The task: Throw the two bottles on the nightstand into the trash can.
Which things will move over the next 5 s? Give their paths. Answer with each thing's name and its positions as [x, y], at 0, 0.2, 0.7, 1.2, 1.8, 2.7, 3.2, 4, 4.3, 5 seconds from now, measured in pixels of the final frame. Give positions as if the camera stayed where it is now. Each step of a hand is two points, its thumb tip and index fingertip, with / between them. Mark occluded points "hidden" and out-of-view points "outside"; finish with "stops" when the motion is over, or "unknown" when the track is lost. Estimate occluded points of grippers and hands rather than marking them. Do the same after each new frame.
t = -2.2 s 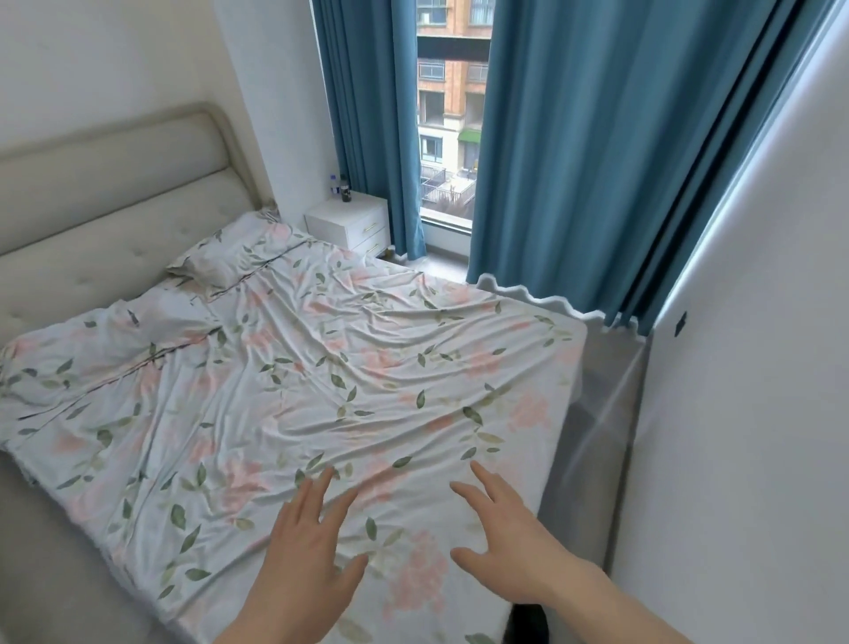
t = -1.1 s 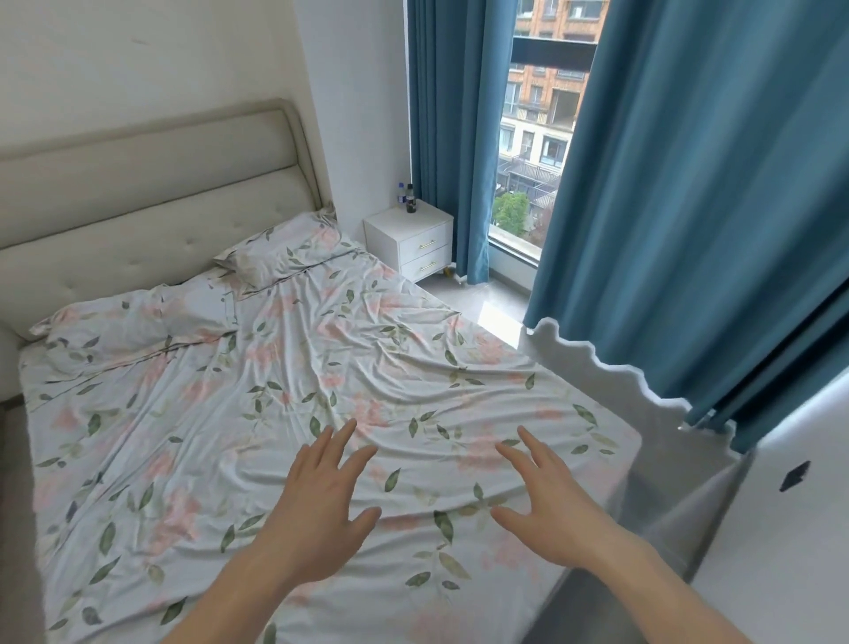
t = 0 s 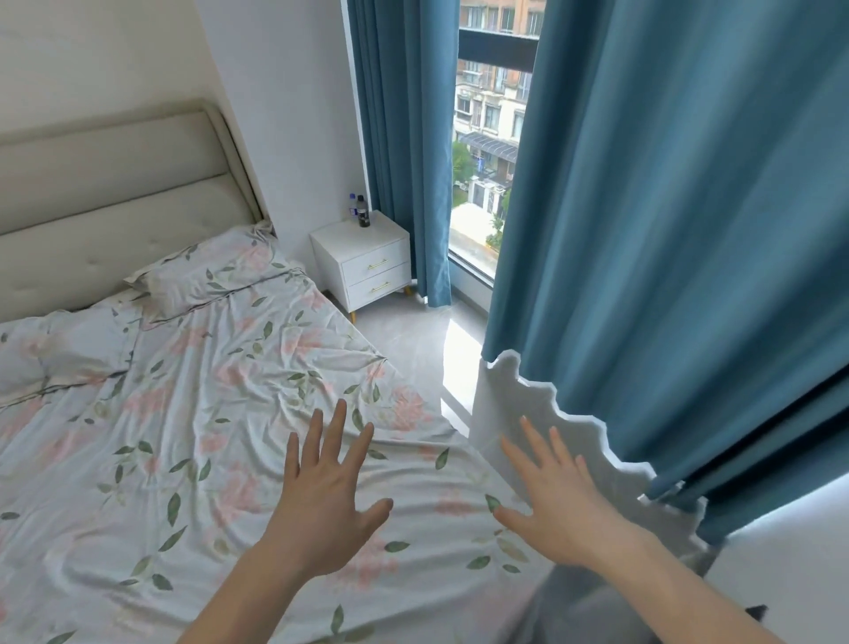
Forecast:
left hand: [391, 492]/[369, 415] [444, 472]/[423, 401] [560, 349]/[530, 310] [606, 270]/[576, 239] [509, 216]/[478, 205] [399, 155]/[384, 141] [371, 149]/[358, 140] [345, 168]/[342, 167] [345, 180]/[344, 178] [348, 191]/[356, 194]
right hand: [490, 499]/[504, 427] [542, 489]/[555, 420] [628, 350]/[619, 309] [670, 269]/[657, 235] [555, 216]/[541, 194] [432, 160]/[422, 149] [396, 155]/[389, 148] [367, 167]/[364, 165] [366, 179]/[360, 178] [373, 192]/[367, 193]

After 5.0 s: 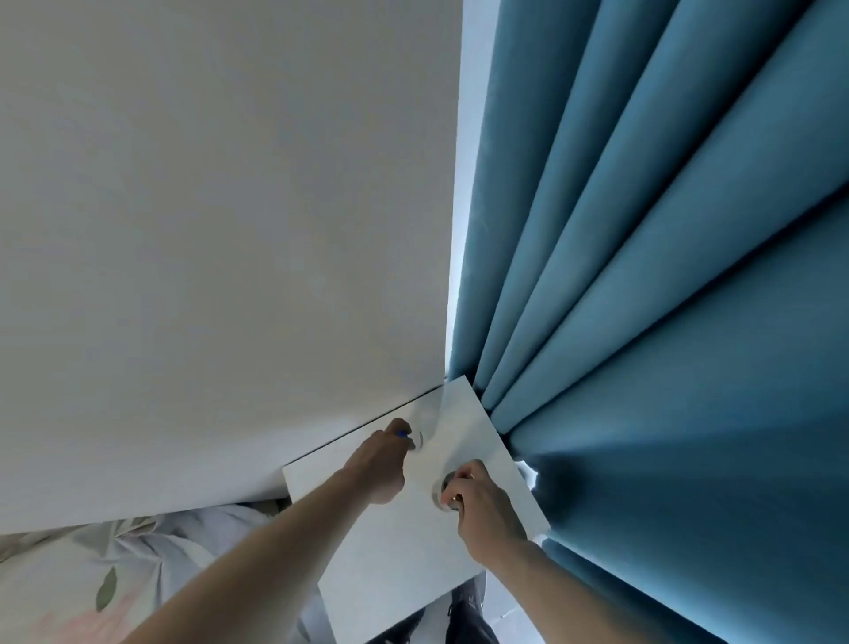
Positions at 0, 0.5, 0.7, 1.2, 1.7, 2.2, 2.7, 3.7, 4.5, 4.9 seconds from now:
clear bottle with blue cap: [411, 438] [461, 637] outside hidden hidden hidden hidden hidden hidden hidden
dark bottle with black cap: [448, 493] outside outside hidden hidden hidden hidden hidden hidden hidden
left hand: [385, 463]/[410, 446] outside outside unknown
right hand: [467, 505]/[448, 504] outside outside unknown

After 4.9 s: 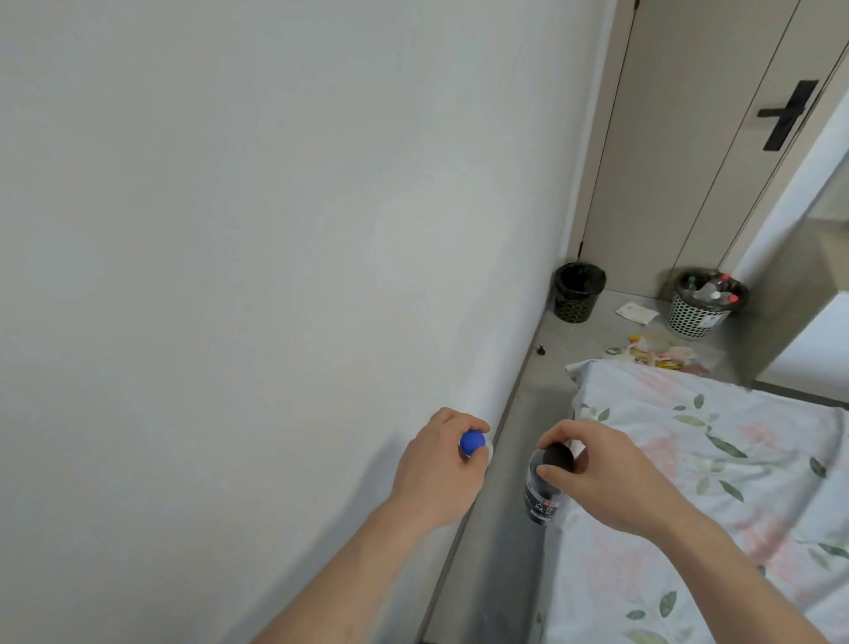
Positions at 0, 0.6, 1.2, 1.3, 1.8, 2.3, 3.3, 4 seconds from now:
clear bottle with blue cap: [476, 446] [568, 317] [606, 257] [609, 250] [627, 218] [634, 206] [669, 196] [710, 238]
dark bottle with black cap: [547, 485] [612, 362] [642, 293] [642, 281] [657, 233] [669, 230] [716, 202] [740, 247]
left hand: [480, 444]/[488, 430] [573, 304]/[576, 302] [609, 240]/[613, 238] [613, 232]/[617, 230] [634, 197]/[631, 200] [641, 187]/[641, 188] [672, 179]/[678, 181] [717, 230]/[720, 230]
right hand: [541, 468]/[541, 453] [613, 327]/[615, 314] [647, 256]/[651, 246] [649, 243]/[653, 235] [664, 200]/[667, 192] [675, 195]/[678, 188] [718, 177]/[722, 173] [752, 233]/[749, 231]

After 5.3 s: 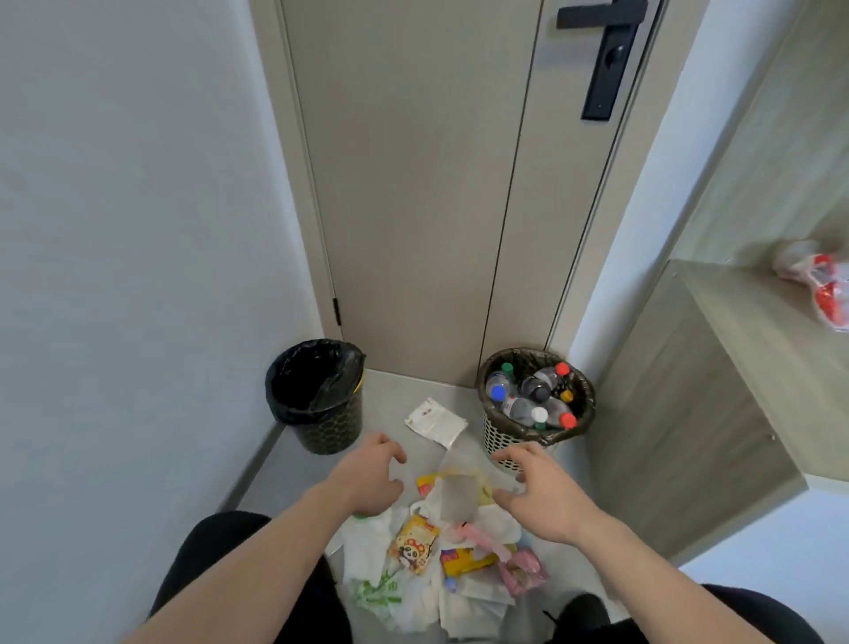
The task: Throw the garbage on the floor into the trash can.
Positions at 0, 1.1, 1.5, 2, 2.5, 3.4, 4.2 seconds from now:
black trash can with black liner: [318, 393] [317, 382] [346, 402] [357, 412] stops
white tissue: [365, 544] [365, 544] [365, 544] [365, 544] [365, 544] [386, 510] [340, 384]
white plastic bag with yellow snack packet: [410, 558] [410, 558] [410, 558] [410, 558] [410, 558] [435, 544] [469, 414]
left hand: [400, 482]/[404, 457] [351, 416]/[357, 393] [368, 442]/[386, 413] [383, 510]/[391, 485] [370, 563]/[371, 554] [357, 522]/[354, 533] [327, 370]/[335, 359]
right hand: [496, 495]/[493, 457] [428, 450]/[429, 420] [446, 456]/[446, 429] [468, 488]/[470, 461] [424, 525]/[441, 518] [457, 517]/[455, 519] [488, 394]/[483, 388]

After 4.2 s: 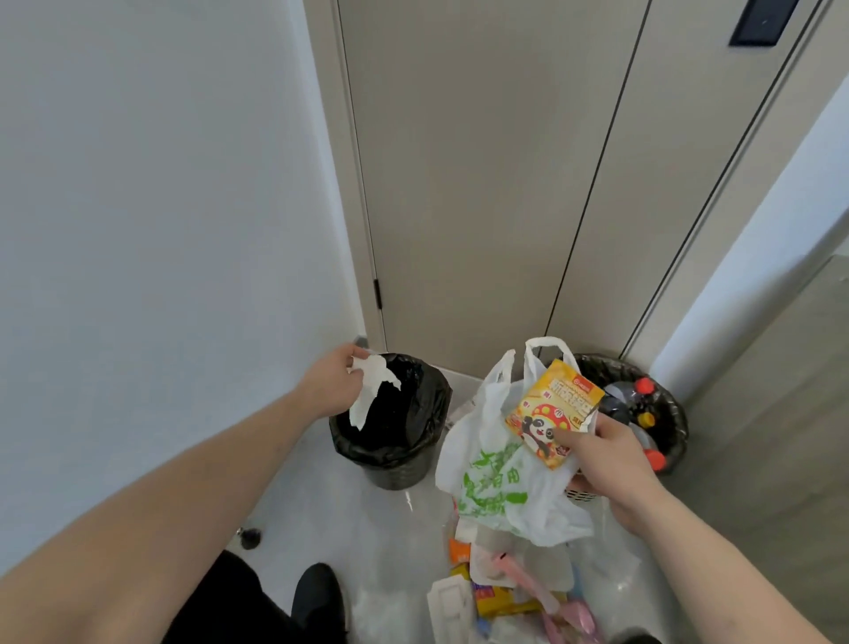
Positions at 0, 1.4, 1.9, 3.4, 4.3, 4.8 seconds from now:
white plastic bag with yellow snack packet: [527, 445] [392, 400] stops
small clear plastic wrapper: [383, 615] [383, 615] [393, 608] [437, 486] [361, 385] [368, 399]
bunch of pink, blue and clear wrappers: [570, 624] [570, 624] [552, 631] [518, 521] [449, 402] [443, 407]
left hand: [354, 370]/[365, 358] [358, 505]/[364, 498] [391, 638]/[387, 636] [408, 502]/[407, 494] [366, 404]/[344, 385] [353, 417]/[357, 413]
right hand: [557, 430]/[550, 420] [478, 540]/[488, 521] [504, 628]/[561, 596] [555, 563]/[550, 545] [459, 425]/[457, 422] [444, 429]/[442, 424]

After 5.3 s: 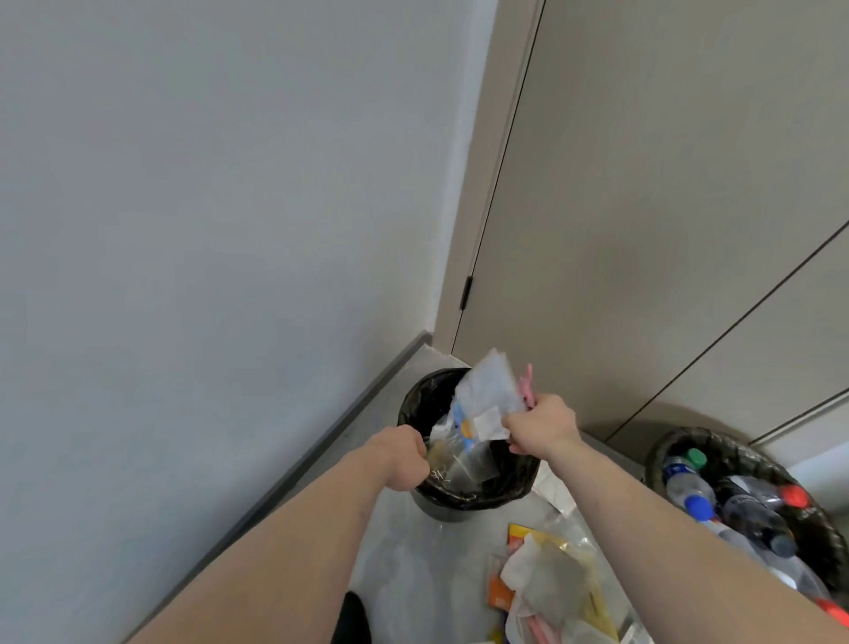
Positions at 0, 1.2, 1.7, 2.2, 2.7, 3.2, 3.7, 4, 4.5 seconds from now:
bunch of pink, blue and clear wrappers: [488, 400] [481, 445] stops
bunch of white wrappers and tray with pink strip: [544, 591] [544, 591] [547, 601] [549, 618] [539, 636] [539, 541] [516, 485] [497, 428] [475, 351]
bunch of clear and blue plastic bags: outside outside outside outside outside outside [672, 587] [651, 532] [628, 496]
left hand: [413, 467]/[423, 462] [559, 624]/[519, 582] [558, 586]/[490, 590] [556, 625]/[512, 609] [519, 608]/[519, 603] [519, 513]/[512, 502] [481, 474]/[472, 465] [455, 421]/[455, 418] [442, 381]/[439, 372]
right hand: [513, 419]/[509, 414] outside outside outside outside outside [725, 633]/[714, 592] [690, 572]/[690, 542] [662, 533]/[665, 510]

